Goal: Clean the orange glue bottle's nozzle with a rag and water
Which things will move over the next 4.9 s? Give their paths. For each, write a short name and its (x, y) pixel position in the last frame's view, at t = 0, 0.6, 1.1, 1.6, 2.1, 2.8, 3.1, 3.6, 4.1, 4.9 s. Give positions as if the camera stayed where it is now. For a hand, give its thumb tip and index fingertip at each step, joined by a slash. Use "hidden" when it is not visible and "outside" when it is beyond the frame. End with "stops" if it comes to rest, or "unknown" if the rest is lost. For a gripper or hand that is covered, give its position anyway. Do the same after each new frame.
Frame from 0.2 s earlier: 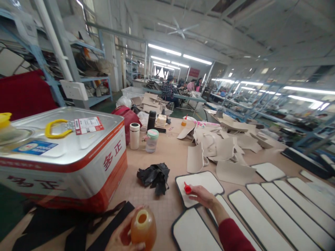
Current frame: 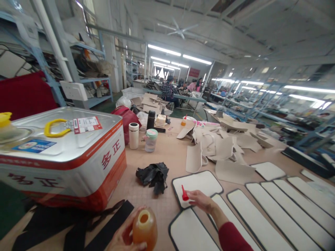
orange glue bottle: (144, 230) (166, 235) outside outside hidden hidden hidden hidden hidden hidden
red nozzle cap: (185, 195) (178, 219) outside outside hidden hidden hidden hidden hidden hidden
left hand: (143, 241)/(144, 209) outside/(168, 207) outside/(185, 238) unknown
right hand: (187, 194)/(184, 199) (182, 231)/(177, 211) outside outside unknown

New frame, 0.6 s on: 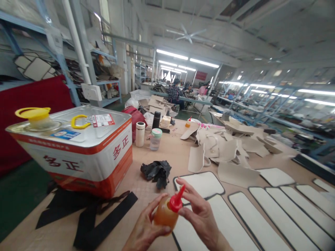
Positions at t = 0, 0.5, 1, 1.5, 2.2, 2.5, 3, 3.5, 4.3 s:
orange glue bottle: (166, 215) (174, 246) outside hidden hidden hidden hidden hidden hidden
red nozzle cap: (177, 201) (190, 241) outside hidden hidden hidden hidden hidden hidden
left hand: (172, 229)/(169, 194) outside/(182, 219) outside unknown
right hand: (179, 210)/(176, 194) outside/(190, 233) outside unknown

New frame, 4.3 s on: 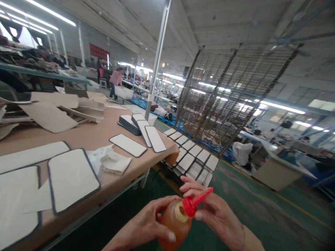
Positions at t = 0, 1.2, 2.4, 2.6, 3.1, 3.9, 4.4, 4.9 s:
orange glue bottle: (175, 224) (179, 142) (176, 133) (173, 130) (175, 130) (179, 128) stops
red nozzle cap: (193, 204) (186, 132) (174, 126) (171, 123) (175, 125) (180, 123) (180, 120) (181, 120)
left hand: (180, 244)/(187, 200) (183, 144)/(179, 137) (178, 130)/(174, 127) (175, 129)/(173, 126) (176, 130)/(177, 128) (182, 126)/(182, 125) stops
right hand: (193, 211)/(184, 198) (186, 134)/(183, 132) (181, 129)/(180, 125) (181, 125)/(181, 120) (177, 126)/(171, 125) (180, 122)/(179, 116) (187, 116)/(182, 115) (183, 121)/(179, 122)

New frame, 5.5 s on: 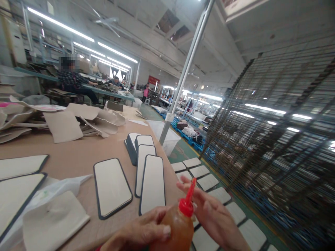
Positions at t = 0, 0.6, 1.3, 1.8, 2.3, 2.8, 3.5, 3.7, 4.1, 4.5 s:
orange glue bottle: (175, 231) (176, 235) (179, 236) (179, 233) (175, 229) (182, 221) (178, 223) (172, 199) (165, 207) (173, 222)
red nozzle cap: (187, 204) (191, 206) (194, 209) (193, 209) (189, 205) (192, 196) (186, 197) (182, 184) (170, 181) (180, 202)
left hand: (168, 235)/(187, 223) (181, 243)/(189, 216) (182, 248)/(194, 222) (178, 243)/(192, 225) (181, 231)/(188, 218) (187, 220)/(189, 199) (179, 224)/(188, 209) (180, 204)/(175, 184) (171, 203)/(172, 186) (168, 227)/(181, 218)
right hand: (208, 197)/(192, 183) (185, 216)/(186, 208) (196, 222)/(187, 208) (196, 221)/(184, 205) (187, 216)/(181, 204) (196, 197)/(192, 172) (188, 202)/(178, 192) (180, 189)/(178, 181) (210, 191)/(207, 172) (182, 206)/(171, 198)

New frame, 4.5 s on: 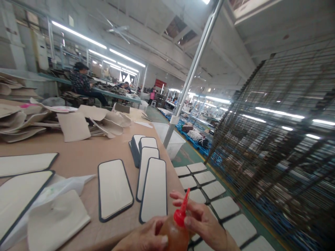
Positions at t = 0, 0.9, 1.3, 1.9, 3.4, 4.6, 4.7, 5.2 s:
orange glue bottle: (173, 236) hidden hidden outside (112, 200) (127, 206) (128, 208) (130, 214)
red nozzle cap: (181, 214) hidden hidden hidden (116, 186) (137, 195) (139, 197) (143, 196)

